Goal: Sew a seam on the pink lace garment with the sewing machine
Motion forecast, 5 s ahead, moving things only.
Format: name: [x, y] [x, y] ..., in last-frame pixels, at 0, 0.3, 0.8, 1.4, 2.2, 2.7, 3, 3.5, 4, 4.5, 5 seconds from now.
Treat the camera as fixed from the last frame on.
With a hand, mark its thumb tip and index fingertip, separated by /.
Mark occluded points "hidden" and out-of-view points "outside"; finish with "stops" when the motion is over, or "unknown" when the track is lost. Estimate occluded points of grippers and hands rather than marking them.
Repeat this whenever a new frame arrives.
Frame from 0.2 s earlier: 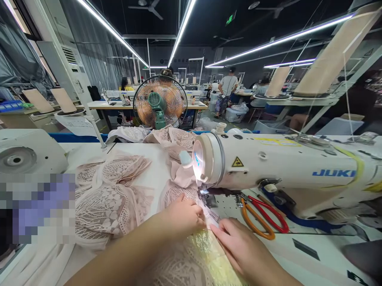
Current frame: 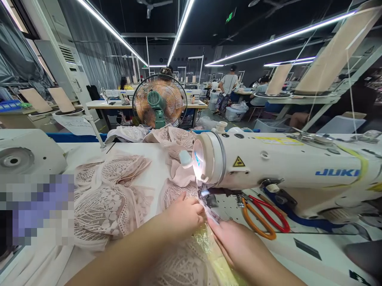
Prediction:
pink lace bra: [182, 233] [181, 230] [180, 229] [177, 225] [178, 220] [181, 218] [182, 217] [183, 214] [182, 210] [187, 207] [183, 197]
left hand: [195, 224]/[198, 226] [193, 216]/[197, 216] [190, 212]/[197, 213] [187, 197]/[191, 193] [183, 198]/[187, 197] [182, 220]/[191, 209] [189, 220]/[194, 207] [190, 214]/[194, 203] [181, 195]/[185, 194] [188, 246]/[187, 204] [174, 215]/[181, 185]
right hand: [221, 236]/[207, 220] [219, 232]/[203, 209] [219, 243]/[206, 227] [219, 241]/[206, 227] [204, 254]/[196, 244] [212, 242]/[204, 229] [216, 238]/[206, 227] [213, 229]/[205, 222] [213, 222]/[208, 222] [216, 232]/[211, 236] [212, 221]/[200, 207]

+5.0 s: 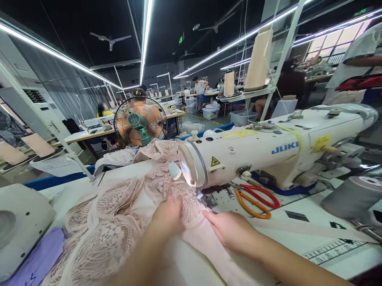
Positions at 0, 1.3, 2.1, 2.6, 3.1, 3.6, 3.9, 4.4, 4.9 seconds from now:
pink lace bra: [185, 208] [181, 203] [182, 207] [184, 205] [184, 204] [183, 203] [183, 203] [183, 201] [181, 199]
left hand: [182, 230]/[180, 197] [178, 212]/[181, 197] [227, 248]/[208, 230] [229, 270]/[203, 218] [238, 275]/[208, 219] [242, 277]/[209, 219] [241, 280]/[209, 219] [238, 279]/[211, 219] unknown
right hand: [217, 224]/[203, 212] [219, 236]/[208, 219] [227, 246]/[215, 230] [228, 251]/[217, 235] [230, 252]/[216, 236] [229, 252]/[217, 236] [229, 252]/[218, 236] [229, 249]/[217, 233] [225, 243]/[215, 227]

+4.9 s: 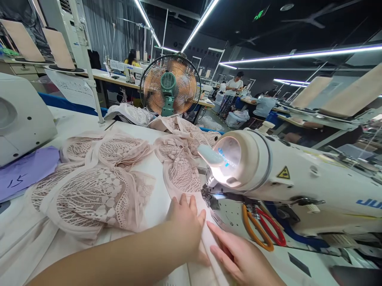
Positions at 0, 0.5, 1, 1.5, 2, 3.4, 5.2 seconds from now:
pink lace bra: [184, 182] [184, 181] [186, 177] [184, 173] [185, 168] [182, 166] [176, 157]
right hand: [215, 244]/[206, 223] [216, 246]/[207, 224] [225, 262]/[212, 236] [219, 252]/[207, 227] [220, 253]/[208, 232] [206, 228]/[204, 206] [213, 231]/[202, 219]

